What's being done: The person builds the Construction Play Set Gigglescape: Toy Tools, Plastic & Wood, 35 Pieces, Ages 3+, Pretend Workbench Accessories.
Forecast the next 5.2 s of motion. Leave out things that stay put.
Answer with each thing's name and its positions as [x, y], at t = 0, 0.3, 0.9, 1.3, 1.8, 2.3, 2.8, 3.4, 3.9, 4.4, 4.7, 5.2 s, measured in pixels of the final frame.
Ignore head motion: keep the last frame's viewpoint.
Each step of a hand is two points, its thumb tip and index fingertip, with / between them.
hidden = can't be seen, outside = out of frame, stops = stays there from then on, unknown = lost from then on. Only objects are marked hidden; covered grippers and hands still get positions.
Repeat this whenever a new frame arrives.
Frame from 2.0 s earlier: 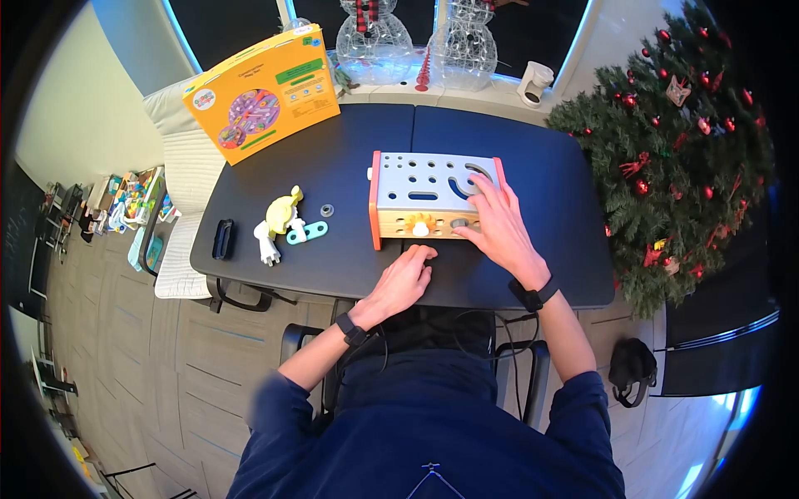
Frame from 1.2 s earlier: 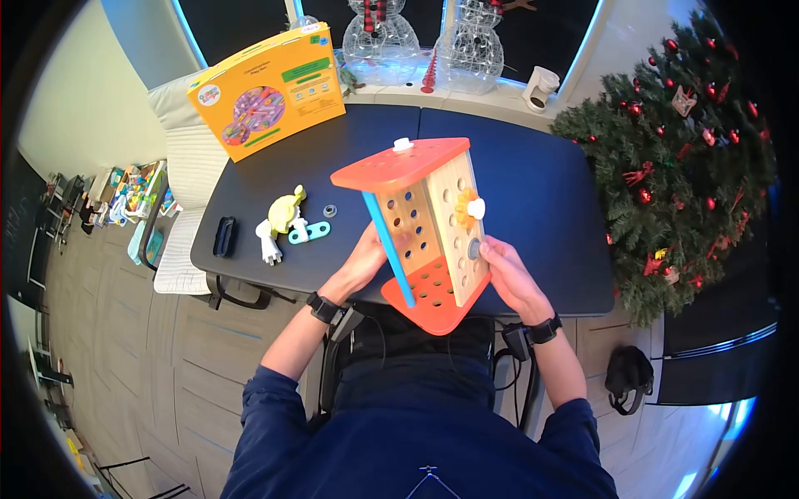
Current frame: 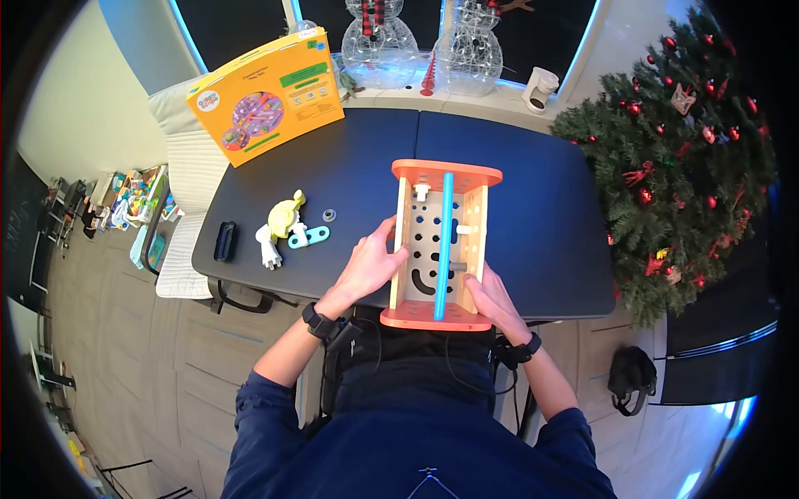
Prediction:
gray toy nut: [330, 215] [335, 213] [343, 211] [415, 249] [432, 261] [447, 271] [450, 274] stops
left hand: [405, 244]/[400, 218] [345, 217]/[342, 208] [344, 215]/[339, 208] [408, 258]/[411, 240] [426, 273]/[428, 262] [443, 281]/[438, 266] [440, 277]/[440, 267] [445, 276]/[437, 267] [446, 277]/[438, 267] [446, 279]/[440, 266] [449, 280]/[442, 265] [449, 271]/[440, 265]
right hand: [468, 275]/[467, 255] [468, 276]/[466, 253] [465, 280]/[460, 261] [463, 282]/[457, 269] [468, 272]/[459, 268] [475, 269]/[468, 265] [473, 272]/[469, 269] stops

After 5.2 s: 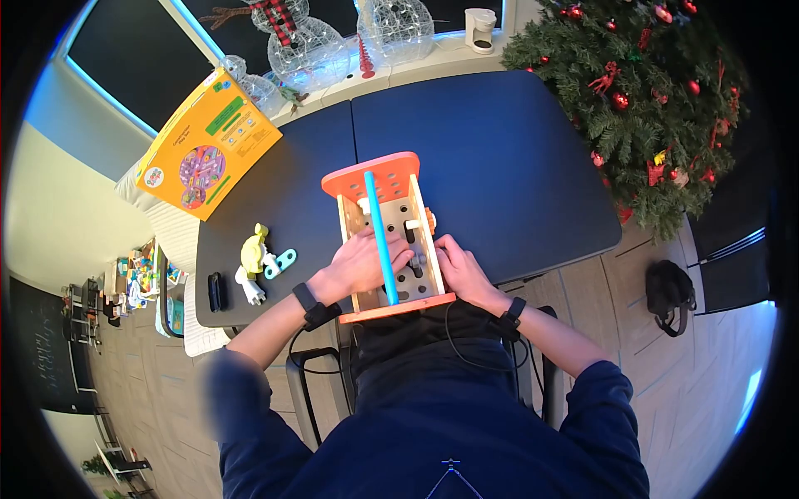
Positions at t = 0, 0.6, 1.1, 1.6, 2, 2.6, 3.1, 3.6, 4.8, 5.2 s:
left hand: [408, 257]/[400, 253] [408, 262]/[403, 255] [414, 260]/[407, 255] [416, 256]/[408, 251] [415, 258]/[408, 256] [416, 257]/[407, 254] [415, 264]/[411, 252] [420, 266]/[413, 251] [422, 260]/[417, 263] [414, 264]/[409, 253]

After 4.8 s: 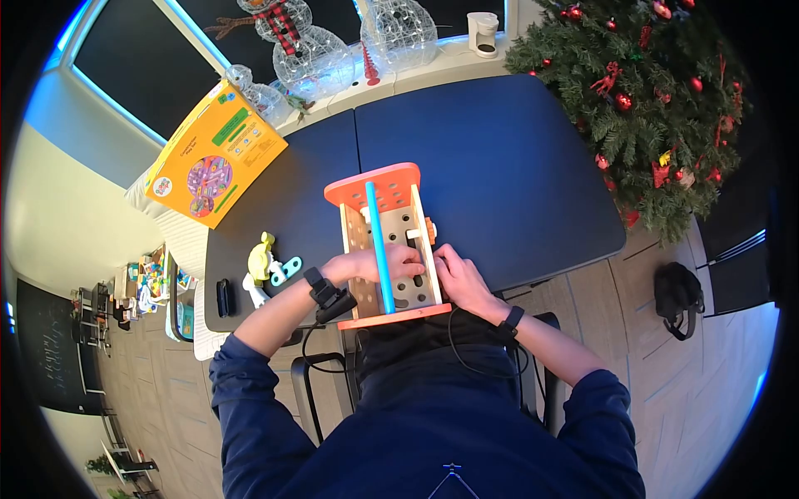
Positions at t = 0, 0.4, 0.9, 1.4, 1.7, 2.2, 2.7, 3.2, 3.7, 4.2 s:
wooden toy toolbox with orange ends: [383, 246] [384, 245] [385, 246] [375, 234] [357, 216] [381, 208] [370, 214] stops
gray toy nut: hidden hidden [415, 270] [412, 253] hidden hidden hidden hidden hidden hidden
gray toy bolt: hidden hidden [408, 272] [404, 254] [404, 242] [403, 225] [398, 234] [394, 242] stops
white toy bolt: [277, 269] [277, 269] [277, 269] [277, 269] [277, 269] [277, 269] [277, 264] [276, 257] [393, 191] [409, 191]
left hand: [422, 268]/[418, 270] [414, 271]/[410, 260] [382, 248]/[383, 224] [373, 243]/[371, 208] [342, 247]/[334, 213] [386, 270]/[388, 245] [279, 276]/[277, 268] [281, 260]/[268, 252] [400, 206]/[382, 160] [415, 203]/[406, 154]
right hand: [436, 258]/[438, 259] [436, 260]/[437, 259] [435, 257]/[437, 260] [424, 277]/[437, 217] [407, 258]/[431, 165] [424, 238]/[386, 226] [412, 248]/[385, 237] [414, 248]/[395, 225] [417, 199]/[391, 184] [426, 192]/[403, 182]

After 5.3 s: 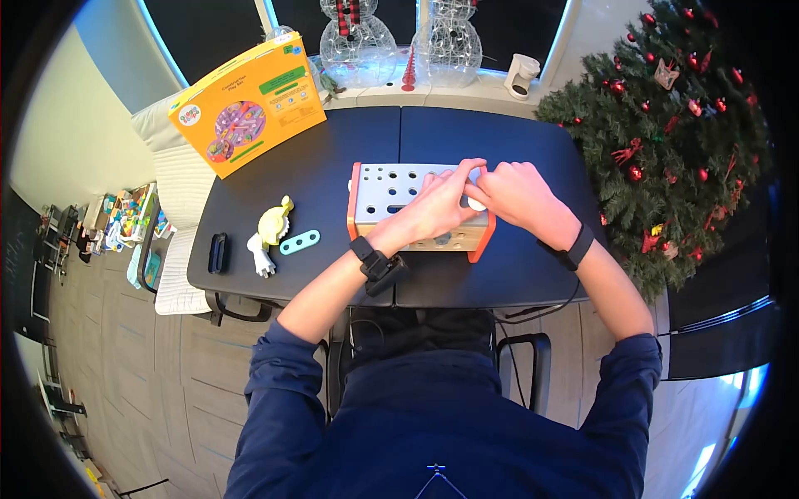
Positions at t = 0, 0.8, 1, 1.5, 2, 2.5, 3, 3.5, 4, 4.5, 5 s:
left hand: [474, 208]/[481, 160] [471, 213]/[480, 164] [470, 211]/[481, 163] [481, 223]/[481, 162] [478, 219]/[477, 165] [481, 223]/[473, 162] [480, 220]/[468, 154] [474, 220]/[469, 157] [475, 220]/[469, 158] [471, 223]/[469, 158] [468, 223]/[466, 157]
right hand: [470, 193]/[487, 192] [472, 202]/[473, 192] [479, 199]/[488, 192] [479, 204]/[475, 185] [478, 200]/[480, 188] [478, 197]/[482, 192] [474, 200]/[485, 194] [473, 200]/[480, 191] [480, 206]/[483, 195] [471, 200]/[474, 192] [476, 214]/[476, 199]

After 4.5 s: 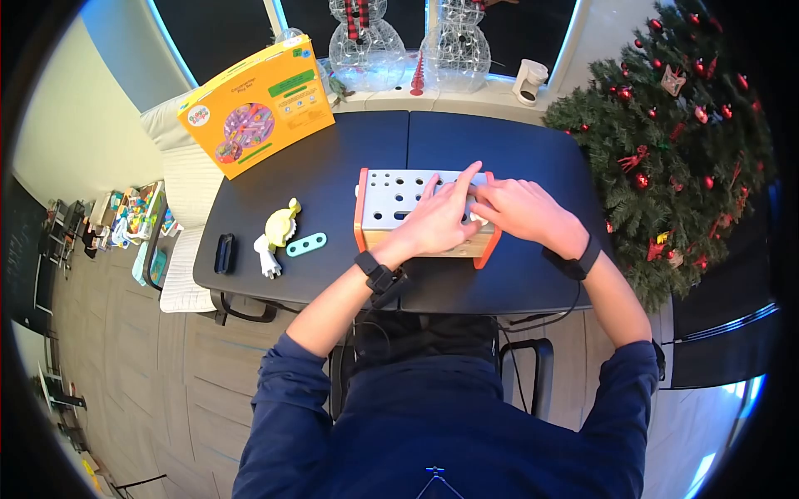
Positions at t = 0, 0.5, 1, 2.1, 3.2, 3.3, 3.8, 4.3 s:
teal three-hole strip: [306, 245] [306, 245] [306, 245] [316, 238] [372, 218] stops
yellow and white dinosaur tool: [276, 233] [276, 233] [276, 233] [276, 233] [276, 230] [276, 230] [312, 162] [383, 152]
left hand: [477, 229]/[475, 164] [473, 229]/[473, 163] [481, 236]/[479, 168] [306, 245]/[305, 236] [279, 242]/[260, 222] [279, 250]/[260, 229] [310, 183]/[300, 167] [380, 161]/[383, 136]
right hand: [477, 206]/[480, 198] [481, 220]/[482, 205] [479, 219]/[488, 211] [461, 224]/[475, 230] [395, 239]/[398, 210] [395, 238]/[398, 206] [409, 201]/[413, 178] [393, 179]/[392, 124]

